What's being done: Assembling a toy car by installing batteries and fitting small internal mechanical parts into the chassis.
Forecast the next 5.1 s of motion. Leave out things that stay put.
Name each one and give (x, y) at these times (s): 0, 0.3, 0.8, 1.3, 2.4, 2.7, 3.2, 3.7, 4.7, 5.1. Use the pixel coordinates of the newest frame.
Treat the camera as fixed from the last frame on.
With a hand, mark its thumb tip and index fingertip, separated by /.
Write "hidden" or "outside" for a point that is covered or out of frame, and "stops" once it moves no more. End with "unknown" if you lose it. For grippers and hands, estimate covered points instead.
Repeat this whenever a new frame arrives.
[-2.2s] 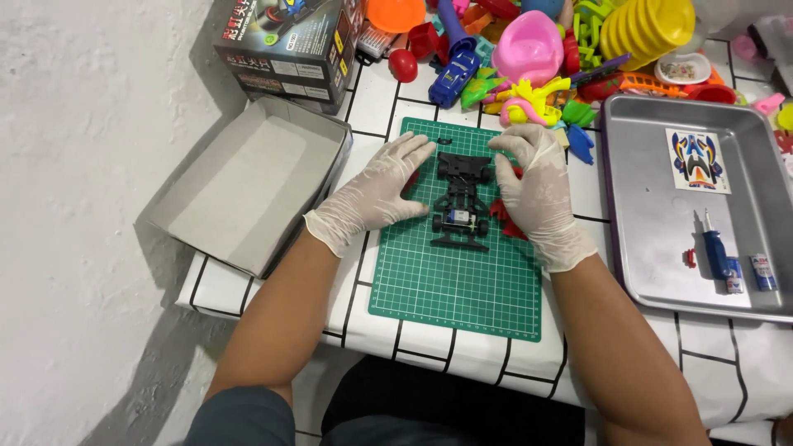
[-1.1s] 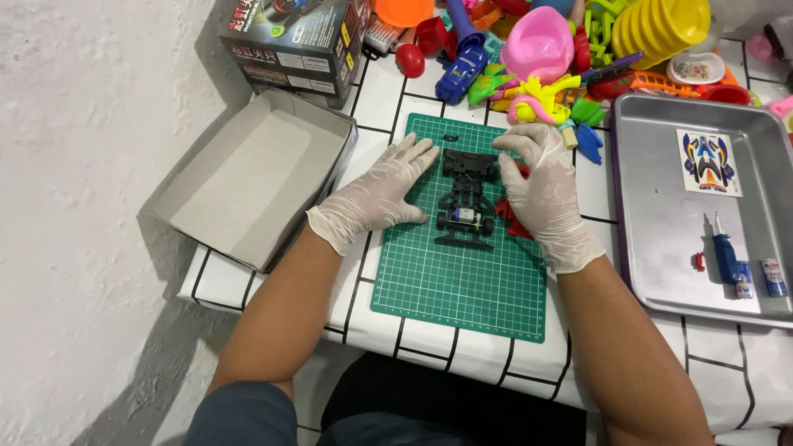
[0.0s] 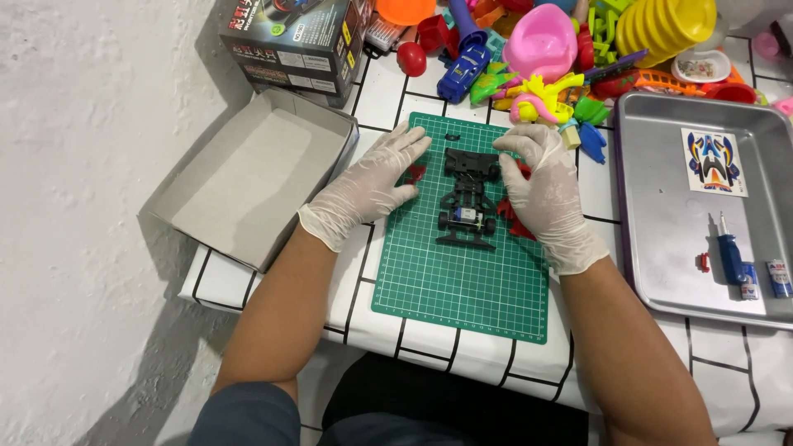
small red roller: (418, 171) (418, 171) (420, 170) hidden hidden (468, 157) (494, 149) (498, 154) stops
left hand: (416, 194)/(434, 139) (413, 170)/(422, 153) (412, 172)/(416, 167) (422, 181)/(422, 174) (428, 167)/(430, 163) (467, 160)/(468, 147) (474, 158)/(476, 139) (465, 188)/(466, 151) (461, 192)/(471, 156) (461, 193)/(471, 157)
right hand: (503, 154)/(492, 143) (503, 154)/(492, 145) (502, 155)/(492, 145) (502, 156)/(493, 146) (502, 158)/(492, 147) (470, 172)/(469, 148) (491, 155)/(491, 136) (497, 161)/(495, 145) stops

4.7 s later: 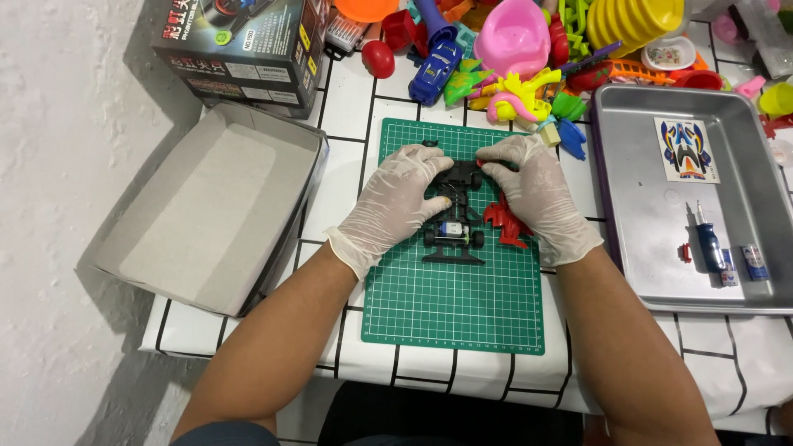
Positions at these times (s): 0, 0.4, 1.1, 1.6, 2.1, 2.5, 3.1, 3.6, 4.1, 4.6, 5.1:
small red roller: hidden hidden hidden hidden (394, 184) (394, 184) (394, 182) (415, 160) (436, 159) (424, 150) (423, 159)
left hand: (445, 203)/(453, 165) (445, 204)/(452, 166) (444, 204)/(451, 167) (443, 204)/(451, 165) (385, 143)/(393, 143) (389, 176)/(389, 176) (386, 185)/(387, 180) (409, 161)/(413, 159) (429, 159)/(431, 146) (420, 157)/(417, 134) (427, 189)/(411, 167)
right hand: (483, 168)/(475, 151) (481, 169)/(474, 151) (490, 176)/(488, 164) (496, 170)/(495, 155) (501, 156)/(495, 145) (500, 157)/(493, 145) (499, 158)/(492, 147) (495, 160)/(487, 149) (438, 171)/(435, 152) (434, 155)/(424, 143) (427, 162)/(416, 152)

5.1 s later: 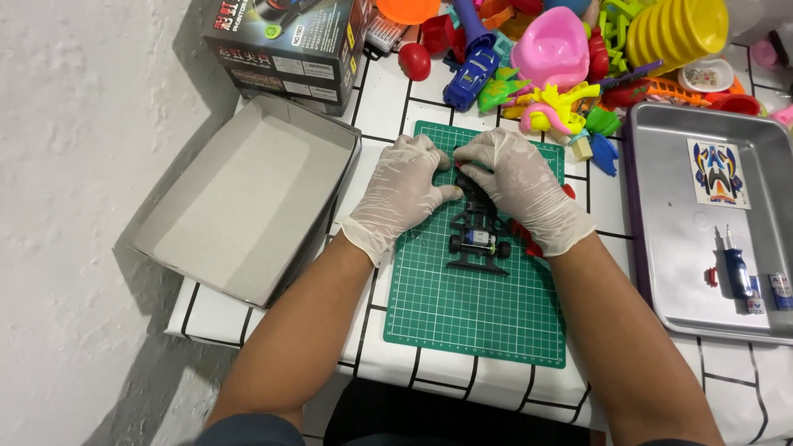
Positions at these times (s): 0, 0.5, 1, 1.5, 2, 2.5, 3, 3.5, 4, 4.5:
left hand: (460, 194)/(446, 171) (456, 192)/(444, 175) (456, 194)/(442, 166) (455, 195)/(442, 146) (457, 198)/(442, 167) (464, 196)/(451, 176) (467, 199)/(452, 178) (464, 195)/(451, 172) (462, 193)/(451, 168) (464, 189)/(449, 159)
right hand: (462, 167)/(451, 157) (459, 169)/(449, 157) (460, 168)/(442, 156) (460, 172)/(446, 162) (461, 173)/(445, 160) (462, 174)/(451, 157) (462, 175)/(453, 158) (480, 168)/(469, 160) (529, 157)/(511, 147) (528, 165)/(520, 160)

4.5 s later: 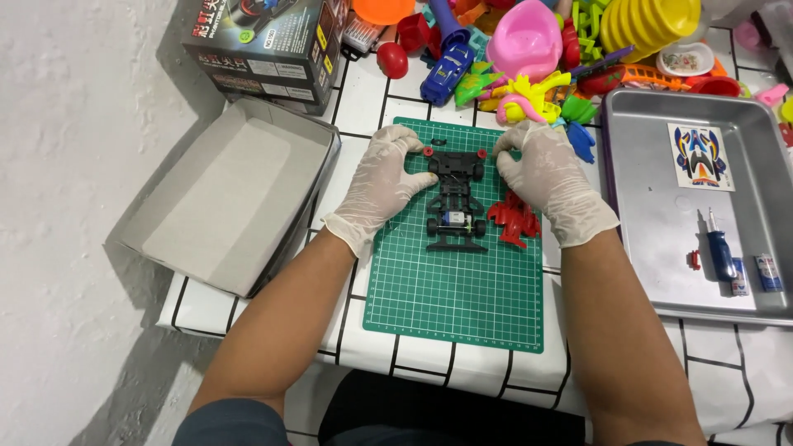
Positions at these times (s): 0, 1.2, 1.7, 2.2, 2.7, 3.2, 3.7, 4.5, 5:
black toy car chassis: (455, 201) (458, 208) (458, 208) (458, 208) (458, 208) (460, 214) (462, 220) (463, 225) (462, 227)
tiny metal screw: hidden hidden hidden (472, 146) (472, 156) (489, 146) (489, 156) hidden hidden
left hand: (438, 181)/(423, 153) (384, 224)/(385, 221) (390, 223)/(387, 220) (468, 151)/(466, 154) (470, 156)/(469, 159) (473, 184)/(469, 131) (477, 202)/(474, 140) (479, 195)/(467, 138) (481, 194)/(468, 137)
right hand: (501, 156)/(493, 152) (518, 128)/(506, 123) (514, 128)/(503, 125) (474, 156)/(471, 141) (469, 160)/(466, 150) (491, 149)/(491, 137) (487, 157)/(490, 143) (483, 150)/(488, 148) (483, 149)/(488, 145)

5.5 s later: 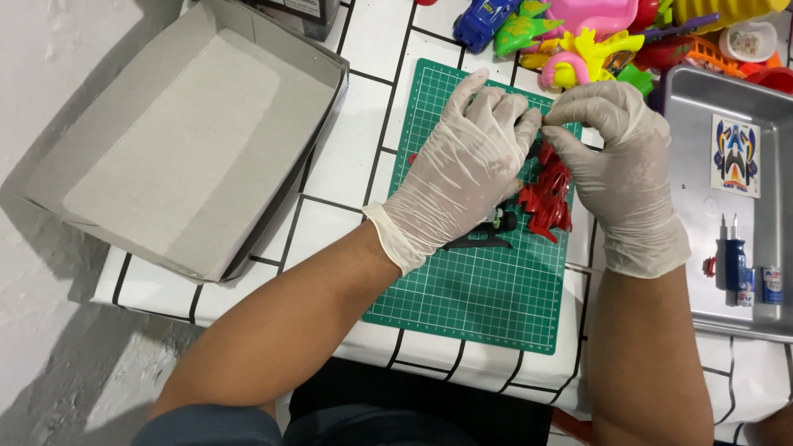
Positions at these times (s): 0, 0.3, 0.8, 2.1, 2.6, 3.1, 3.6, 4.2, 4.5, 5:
left hand: (526, 139)/(533, 111) (522, 158)/(538, 107) (526, 160)/(539, 107) (521, 180)/(535, 106) stops

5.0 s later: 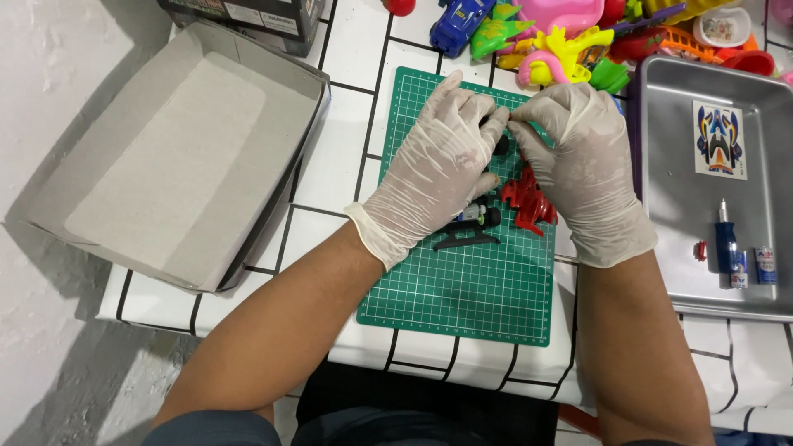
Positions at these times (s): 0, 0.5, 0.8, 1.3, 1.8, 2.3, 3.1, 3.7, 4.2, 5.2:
black toy car chassis: (476, 211) (479, 206) (481, 206) (477, 179) (477, 179) (477, 179) (477, 179) (457, 192) (462, 193) (448, 199)
small red roller: hidden hidden hidden (439, 129) (439, 129) (439, 129) (439, 129) (439, 129) (439, 129) (459, 133)
tiny metal screw: hidden hidden hidden hidden hidden hidden (452, 140) (471, 131) stops
left hand: (499, 176)/(506, 105) (502, 178)/(510, 105) (495, 185)/(506, 106) (445, 121)/(446, 94) (412, 114)/(418, 84) (405, 110)/(413, 86) (446, 137)/(443, 131) (442, 153)/(433, 91) (439, 168)/(448, 85) (465, 172)/(455, 87)
right hand: (513, 119)/(517, 119) (527, 124)/(526, 112) (516, 127)/(517, 110) (518, 118)/(517, 103) (403, 223)/(408, 215) (421, 176)/(425, 169) (456, 139)/(461, 136) (469, 130)/(475, 122) (467, 132)/(471, 127) (471, 129)/(475, 130)

